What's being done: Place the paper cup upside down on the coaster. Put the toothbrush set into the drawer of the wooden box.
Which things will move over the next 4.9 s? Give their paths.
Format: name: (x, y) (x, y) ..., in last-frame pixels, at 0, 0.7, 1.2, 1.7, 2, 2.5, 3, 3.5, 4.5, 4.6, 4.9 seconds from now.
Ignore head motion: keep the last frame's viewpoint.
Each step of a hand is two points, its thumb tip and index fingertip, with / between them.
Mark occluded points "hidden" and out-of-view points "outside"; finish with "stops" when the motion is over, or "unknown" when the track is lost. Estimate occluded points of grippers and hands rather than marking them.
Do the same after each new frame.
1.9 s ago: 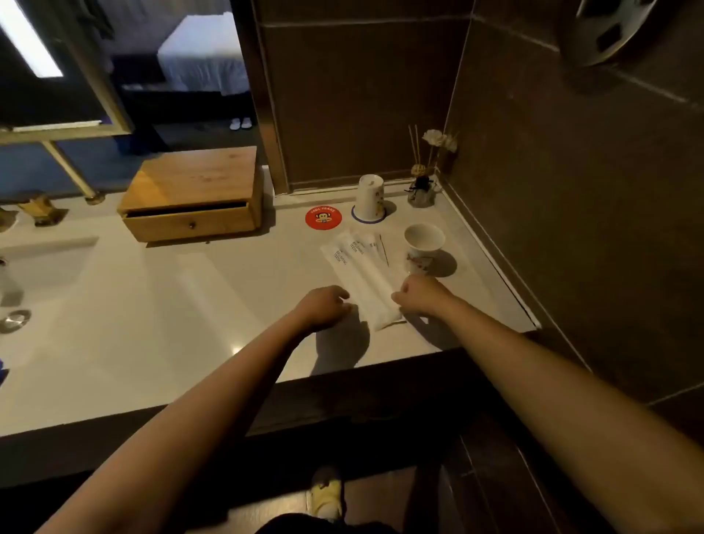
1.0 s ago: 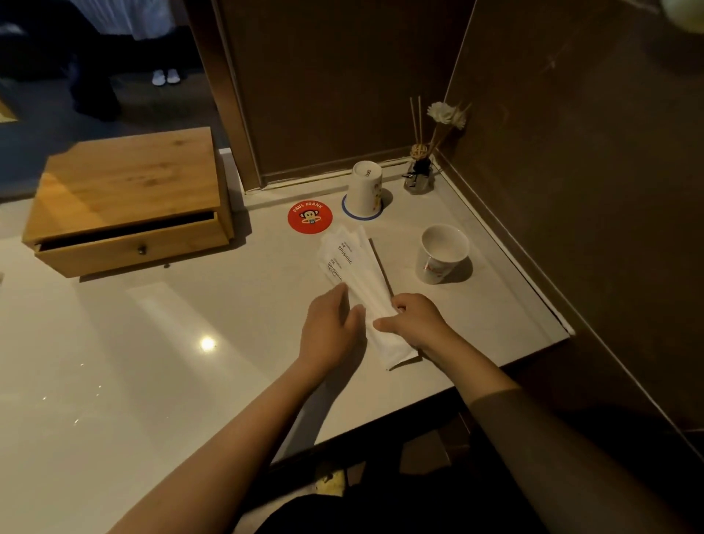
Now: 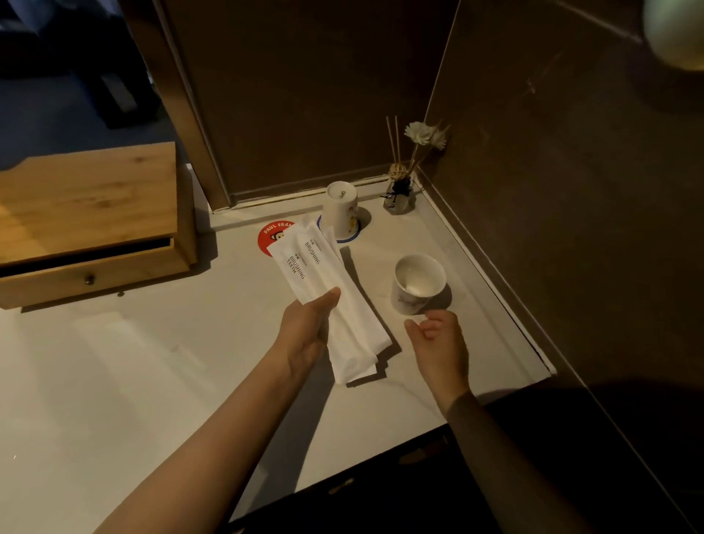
white printed paper cup: (417, 284) (399, 266) (320, 253) (287, 219) (282, 226) stops
white toothbrush packet: (347, 286) (321, 275) (272, 263) (251, 285) (248, 286) (250, 290) (242, 298) (215, 321) (72, 395) (61, 403) (34, 413)
white toothbrush packet: (334, 296) (310, 284) (269, 278) (237, 289) (232, 292) (234, 295) (225, 302) (199, 327) (66, 413) (56, 419) (24, 430)
white toothbrush packet: (318, 305) (297, 293) (264, 297) (233, 311) (231, 314) (233, 317) (226, 328) (201, 356) (60, 443) (50, 450) (20, 463)
left hand: (341, 293)/(331, 281) (321, 280)/(309, 269) (286, 274)/(268, 267) (251, 285)/(229, 285) (246, 285)/(225, 287) (247, 291)/(227, 293) (242, 301)/(220, 302) (214, 327)/(188, 328) (57, 410)/(43, 401) (46, 416)/(33, 408) (13, 429)/outside
right hand: (406, 323)/(420, 317) (376, 293)/(408, 260) (314, 276)/(327, 235) (291, 224)/(273, 187) (280, 236)/(256, 195) (277, 237)/(286, 202) (274, 238)/(284, 204) (277, 268)/(282, 238) (126, 264)/(125, 251) (125, 268)/(126, 258) (113, 268)/(126, 269)

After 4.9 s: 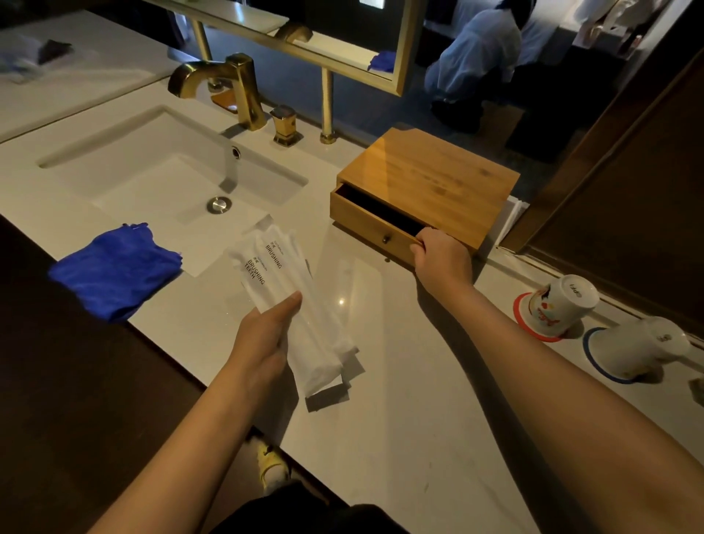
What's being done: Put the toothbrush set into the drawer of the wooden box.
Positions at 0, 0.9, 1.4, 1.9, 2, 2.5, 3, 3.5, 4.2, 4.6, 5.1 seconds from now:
white toothbrush packet: (310, 293) (295, 267) (291, 268) (290, 274) (292, 276) (330, 260) (355, 242) (375, 255) (367, 255) (362, 252) (356, 239)
white toothbrush packet: (300, 298) (287, 280) (283, 281) (282, 285) (283, 285) (317, 274) (308, 282) (286, 269) (299, 267) (308, 264) (332, 257)
white toothbrush packet: (285, 315) (270, 290) (266, 293) (266, 297) (267, 299) (302, 287) (287, 304) (261, 290) (278, 287) (288, 284) (298, 273)
wooden drawer with knob: (384, 231) (378, 249) (373, 268) (368, 279) stops
left hand: (303, 296)/(300, 285) (287, 267)/(273, 257) (285, 267)/(273, 258) (285, 270)/(272, 260) (286, 273)/(275, 263) (318, 261)/(306, 250) (307, 278)/(300, 268) (280, 263)/(268, 256) (295, 261)/(283, 249) (290, 246)/(291, 245) (304, 253)/(307, 244)
right hand: (414, 240)/(417, 246) (382, 279)/(384, 280) (353, 317)/(355, 318) (339, 332)/(339, 325) (336, 332)/(338, 324) (330, 273)/(336, 275) (380, 250)/(373, 237) (406, 264)/(399, 252) (396, 265)/(394, 251) (388, 265)/(389, 260) (346, 253)/(338, 246)

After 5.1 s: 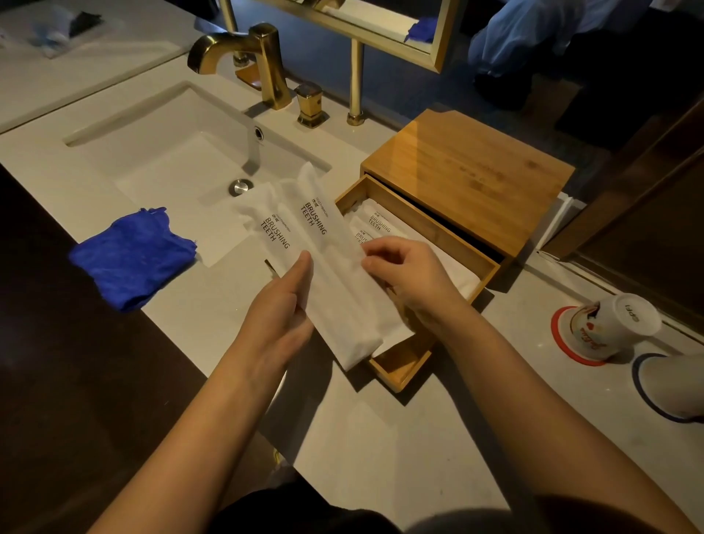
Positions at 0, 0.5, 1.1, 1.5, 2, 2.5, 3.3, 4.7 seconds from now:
white toothbrush packet: (348, 260) (371, 282) (368, 284) (366, 284) (351, 276) (368, 265) stops
white toothbrush packet: (309, 277) (286, 287) (293, 287) (299, 284) (299, 284) (321, 269) (365, 281) (342, 308)
left hand: (316, 255)/(320, 246) (280, 255)/(276, 249) (291, 264)/(284, 253) (295, 262)/(283, 251) (299, 265)/(283, 253) (326, 260)/(320, 246) (273, 257)/(277, 242) (276, 256)/(285, 244)
right hand: (363, 257)/(354, 248) (387, 275)/(380, 270) (389, 278)/(386, 270) (385, 277)/(382, 269) (365, 299)/(356, 284) (344, 274)/(341, 270) (391, 274)/(387, 268) (372, 300)/(370, 295)

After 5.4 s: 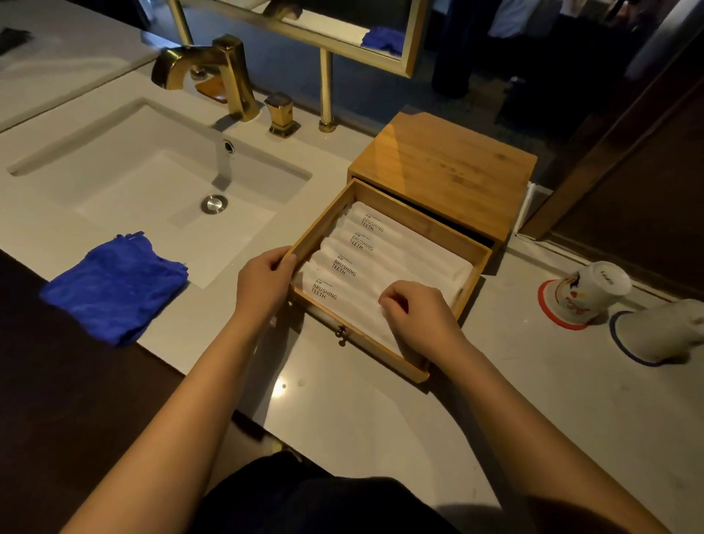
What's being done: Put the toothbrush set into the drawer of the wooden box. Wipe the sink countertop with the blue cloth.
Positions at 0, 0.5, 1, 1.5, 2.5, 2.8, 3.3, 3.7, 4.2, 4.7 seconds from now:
white toothbrush packet: (354, 307) (316, 242) (316, 242) (316, 242) (316, 242) hidden hidden hidden hidden hidden
wooden drawer with knob: (385, 280) (384, 276) (400, 259) (400, 261) (419, 237) (426, 229) (425, 227) (429, 228) (423, 220) (423, 220)
blue cloth: (116, 287) (116, 287) (116, 287) (116, 287) (116, 287) (116, 287) (116, 287) (116, 287) (116, 287) (133, 286)
left hand: (293, 252)/(306, 248) (303, 227)/(315, 229) (320, 215)/(327, 223) (327, 214)/(326, 210) (393, 177)/(399, 150) (392, 178)/(398, 149) (391, 178)/(401, 148) (391, 180)/(398, 149) (262, 236)/(271, 223) (109, 279)/(104, 247)
right hand: (384, 294)/(378, 298) (359, 307)/(357, 314) (392, 294)/(389, 285) (362, 284)/(346, 293) (400, 236)/(385, 245) (412, 210)/(397, 226) (411, 212)/(395, 226) (412, 210)/(403, 232) (295, 247)/(308, 250) (150, 284)/(155, 270)

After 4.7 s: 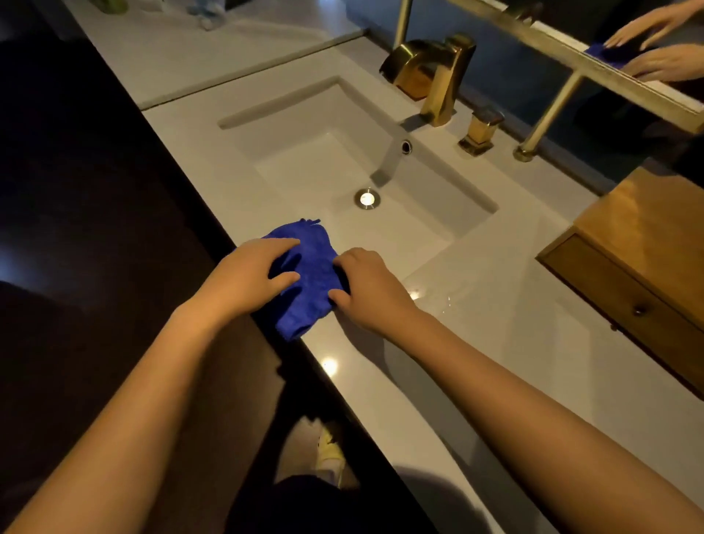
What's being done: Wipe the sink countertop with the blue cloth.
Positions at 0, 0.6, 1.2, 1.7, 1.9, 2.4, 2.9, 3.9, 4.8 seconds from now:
blue cloth: (303, 275) (291, 277) (370, 286) (478, 327) (506, 343) (524, 349) (513, 317) (489, 250) (446, 279)
left hand: (298, 271)/(298, 234) (290, 289)/(282, 250) (361, 266)/(370, 259) (474, 310)/(483, 288) (488, 328)/(500, 300) (344, 326)/(352, 300) (344, 305)/(325, 274) (344, 308)/(321, 279) (347, 305)/(326, 274)
right hand: (332, 288)/(335, 272) (299, 286)/(296, 268) (378, 282)/(380, 263) (499, 321)/(485, 304) (540, 344)/(526, 327) (509, 367)/(536, 335) (502, 329)/(512, 294) (478, 246)/(489, 228) (448, 288)/(434, 264)

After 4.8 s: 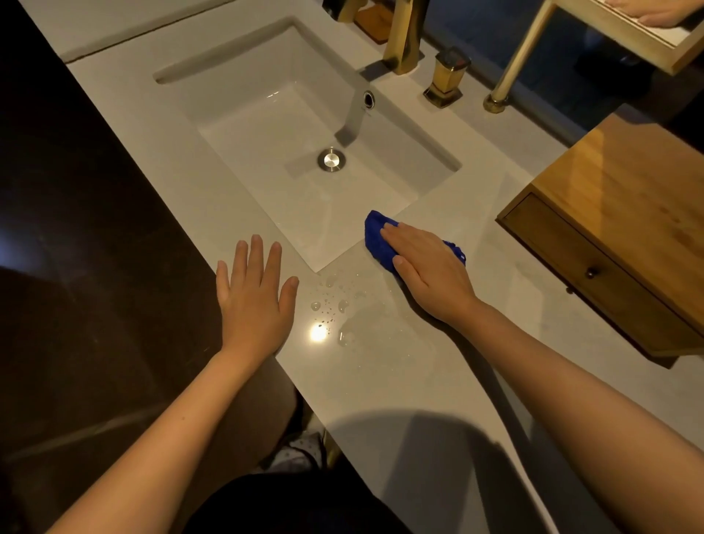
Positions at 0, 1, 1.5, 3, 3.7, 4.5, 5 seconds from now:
blue cloth: (403, 246) (426, 297) (456, 326) (363, 271) (308, 338) (368, 380) (294, 298)
left hand: (290, 276)/(272, 243) (290, 276)/(272, 243) (289, 284)/(276, 243) (272, 275)/(281, 225) (257, 241)/(261, 202) (253, 251)/(262, 205) (219, 229)/(244, 192)
right hand: (398, 255)/(386, 230) (425, 307)/(406, 284) (451, 334)/(451, 303) (346, 269)/(364, 247) (309, 357)/(294, 324) (354, 366)/(390, 359) (276, 280)/(313, 278)

